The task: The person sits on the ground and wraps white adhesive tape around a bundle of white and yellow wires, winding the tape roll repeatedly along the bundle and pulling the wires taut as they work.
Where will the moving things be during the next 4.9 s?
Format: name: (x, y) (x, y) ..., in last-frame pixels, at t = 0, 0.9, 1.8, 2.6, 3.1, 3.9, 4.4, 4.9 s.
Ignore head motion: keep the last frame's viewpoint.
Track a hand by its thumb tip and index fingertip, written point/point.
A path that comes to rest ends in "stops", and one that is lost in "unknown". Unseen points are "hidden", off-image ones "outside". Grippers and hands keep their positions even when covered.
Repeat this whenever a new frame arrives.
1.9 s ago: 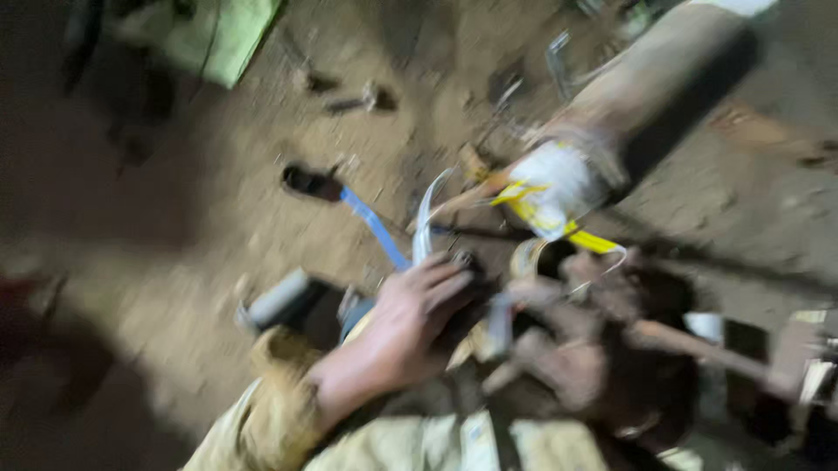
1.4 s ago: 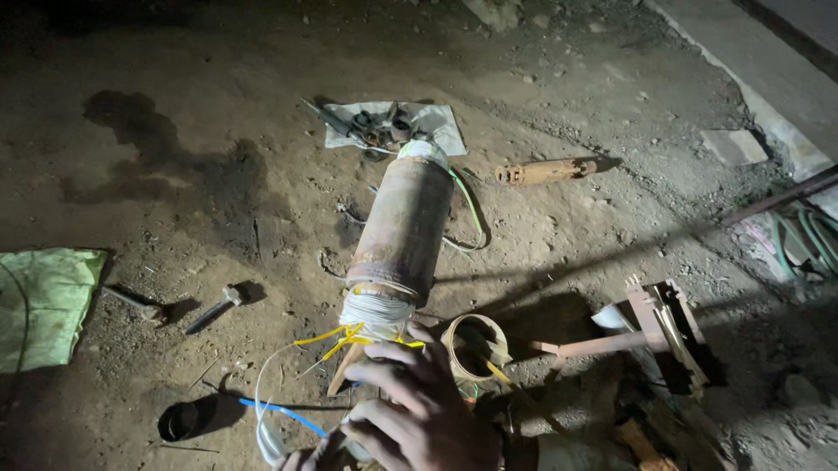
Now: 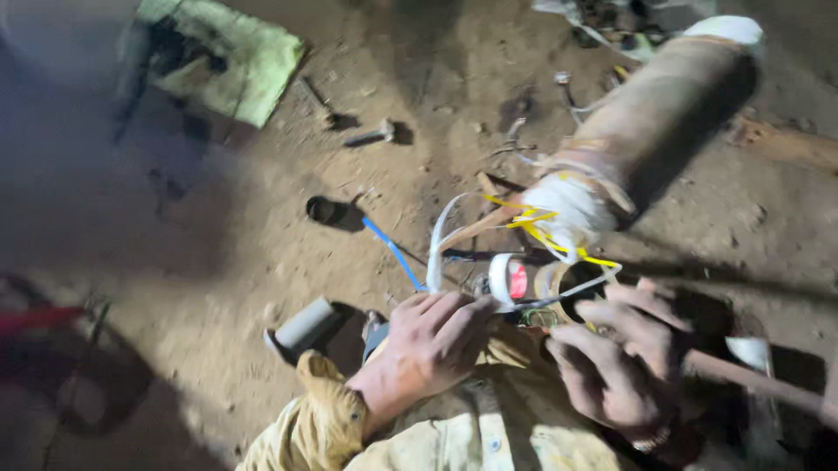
white adhesive tape roll: (508, 277) (528, 327) (512, 290) (515, 302) (516, 311) (508, 288) (514, 310) (508, 302)
bundle of white and yellow wires: (471, 301) (481, 301) (485, 307) (488, 308) (487, 308) (487, 309) (483, 299) (481, 299)
left hand: (487, 331)/(489, 305) (488, 324)/(496, 300) (501, 333)/(501, 317) (499, 332)/(494, 320) (491, 323)/(494, 306) (506, 337)/(507, 320) (480, 331)/(495, 288) (488, 327)/(489, 305)
right hand: (551, 343)/(561, 332) (510, 354)/(520, 300) (510, 318)/(504, 295) (513, 329)/(519, 310) (512, 335)/(511, 294) (514, 307)/(530, 272) (503, 334)/(499, 298) (530, 379)/(524, 316)

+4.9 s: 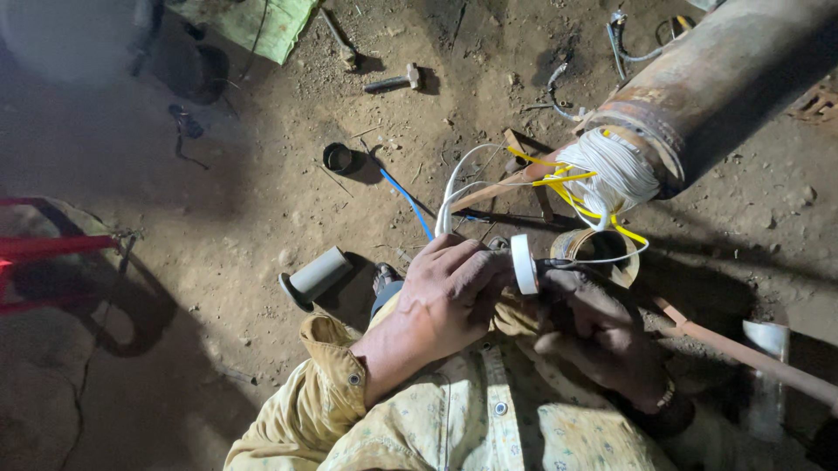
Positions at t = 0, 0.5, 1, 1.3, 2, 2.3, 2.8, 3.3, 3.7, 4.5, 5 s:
white adhesive tape roll: (524, 264) (529, 254) (531, 267) (529, 253) (554, 316) (531, 264) (538, 278) (536, 266) (533, 252) (549, 256) (543, 287)
bundle of white and yellow wires: (495, 259) (495, 266) (496, 257) (500, 272) (504, 267) (504, 277) (502, 272) (498, 265) (506, 273) stops
left hand: (500, 289)/(503, 266) (510, 296)/(511, 276) (507, 285)/(513, 264) (518, 312)/(523, 289) (508, 289)/(516, 272) (514, 309)/(521, 295) (509, 287)/(512, 269) (514, 290)/(518, 274) (515, 296)/(516, 277) (517, 311)/(522, 287) (510, 299)/(513, 274)
right hand: (538, 346)/(539, 281) (526, 289)/(517, 257) (598, 350)/(558, 282) (538, 281)/(559, 248) (567, 333)/(548, 277) (533, 289)/(552, 259) (522, 302)/(529, 265) (546, 323)/(556, 288) (523, 285)/(519, 255) (546, 285)/(542, 259) (534, 306)/(530, 268)

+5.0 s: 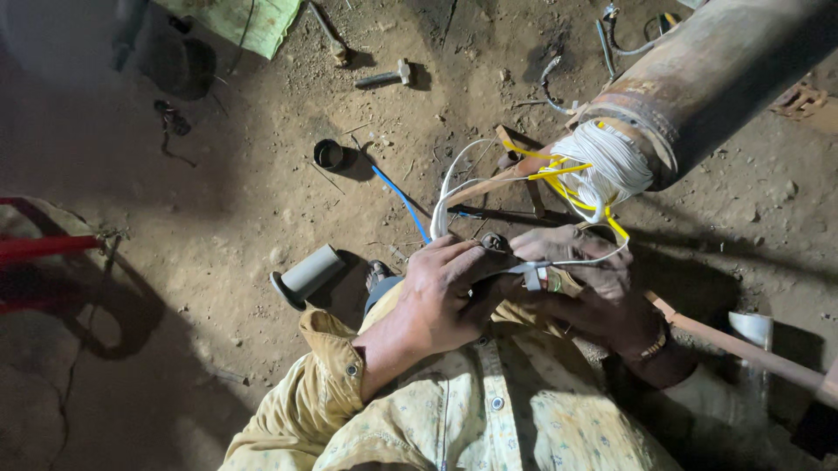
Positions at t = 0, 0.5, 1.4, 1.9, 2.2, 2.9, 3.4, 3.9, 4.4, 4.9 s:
white adhesive tape roll: (537, 277) (551, 247) (551, 298) (532, 246) (533, 278) (537, 248) (552, 298) (532, 247) (545, 287) (543, 243)
left hand: (504, 289)/(508, 265) (512, 287)/(519, 263) (512, 282)/(517, 259) (517, 293)/(523, 273) (509, 279)/(510, 262) (519, 299)/(522, 275) (512, 280)/(517, 261) (520, 295)/(520, 271) (508, 271)/(511, 254) (518, 303)/(528, 275)
right hand: (528, 296)/(524, 258) (567, 322)/(546, 285) (551, 318)/(542, 264) (528, 256)/(529, 240) (530, 300)/(532, 262) (530, 259)/(534, 245) (551, 314)/(544, 276) (541, 257)/(546, 228) (545, 309)/(548, 264) (540, 265)/(556, 231)

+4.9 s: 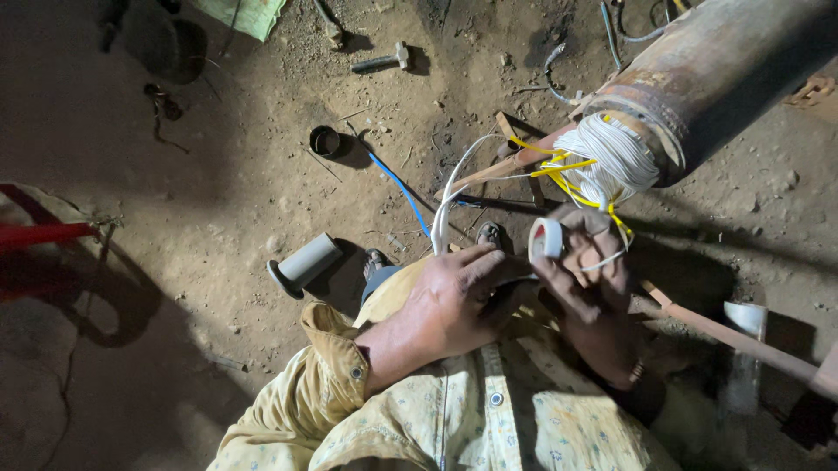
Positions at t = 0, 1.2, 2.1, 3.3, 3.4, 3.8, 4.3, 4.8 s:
white adhesive tape roll: (546, 241) (547, 249) (552, 262) (529, 229) (525, 245) (535, 284) (549, 263) (541, 280)
bundle of white and yellow wires: (500, 275) (501, 273) (499, 264) (504, 259) (506, 271) (500, 259) (503, 260) (510, 261)
left hand: (519, 302)/(530, 275) (524, 301)/(533, 275) (500, 294)/(524, 258) (499, 298)/(513, 254) (507, 313)/(514, 264) (500, 283)/(521, 252) (499, 287)/(520, 243) (506, 283)/(515, 258)
right hand: (542, 262)/(559, 228) (547, 253)/(558, 232) (580, 275)/(558, 257) (566, 291)/(533, 272) (554, 264)/(553, 242) (546, 279)/(537, 254) (563, 280)/(541, 272) (555, 261)/(529, 252)

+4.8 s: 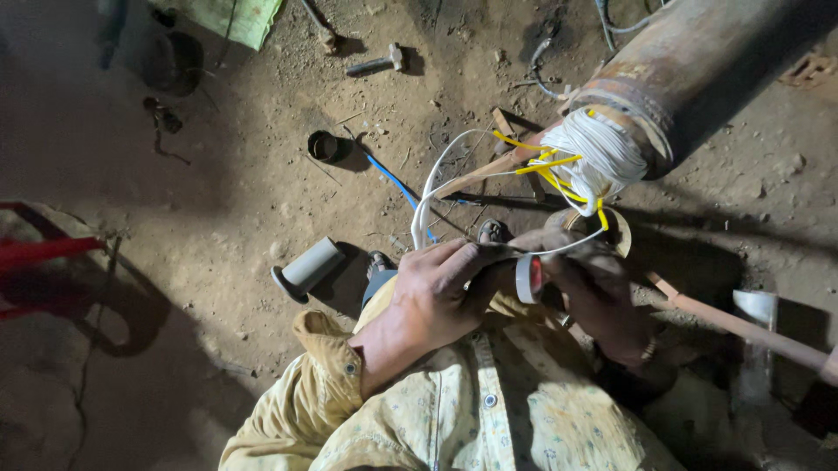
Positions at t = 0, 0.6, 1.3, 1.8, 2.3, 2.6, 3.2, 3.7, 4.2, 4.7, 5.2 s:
white adhesive tape roll: (530, 277) (525, 223) (529, 288) (547, 278) (540, 274) (533, 287) (502, 260) (503, 218) (502, 220) (510, 241) (527, 280)
bundle of white and yellow wires: (498, 259) (498, 255) (504, 264) (505, 260) (496, 261) (489, 260) (486, 246) (482, 251) (484, 253) (486, 263) (487, 253)
left hand: (495, 281)/(502, 256) (496, 276)/(508, 251) (508, 305)/(508, 258) (517, 305)/(506, 252) (515, 291)/(498, 229) (503, 282)/(495, 248) (502, 243)/(492, 226) (519, 233)/(514, 233) (514, 243)/(504, 240) (518, 272)/(504, 244) (520, 298)/(505, 257)
right hand: (544, 258)/(517, 249) (554, 304)/(541, 267) (569, 271)/(543, 251) (571, 260)/(557, 240) (557, 268)/(552, 245) (549, 258)/(543, 240) (541, 269)/(524, 250) (548, 256)/(533, 242) (546, 259)/(536, 245) (559, 256)/(539, 230) (549, 265)/(530, 241)

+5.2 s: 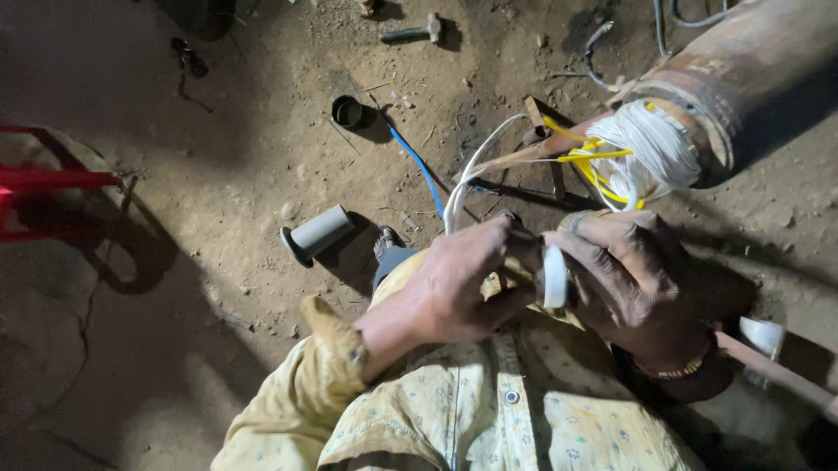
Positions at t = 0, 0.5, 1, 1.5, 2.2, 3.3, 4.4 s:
white adhesive tape roll: (553, 276) (546, 280) (532, 256) (530, 220) (524, 248) (523, 225) (543, 276)
bundle of white and yellow wires: (511, 242) (510, 241) (501, 239) (501, 241) (495, 236) (495, 246) (491, 252)
left hand: (542, 294)/(533, 249) (524, 301)/(524, 241) (537, 259)/(517, 224) (534, 218)/(504, 210) (514, 256)/(497, 198) (521, 221)/(513, 207) (530, 291)/(521, 258)
right hand: (574, 264)/(560, 236) (571, 259)/(558, 233) (577, 251)/(556, 232) (569, 253)/(547, 238) (569, 251)/(544, 229) (558, 268)/(533, 252) (548, 274)/(547, 240)

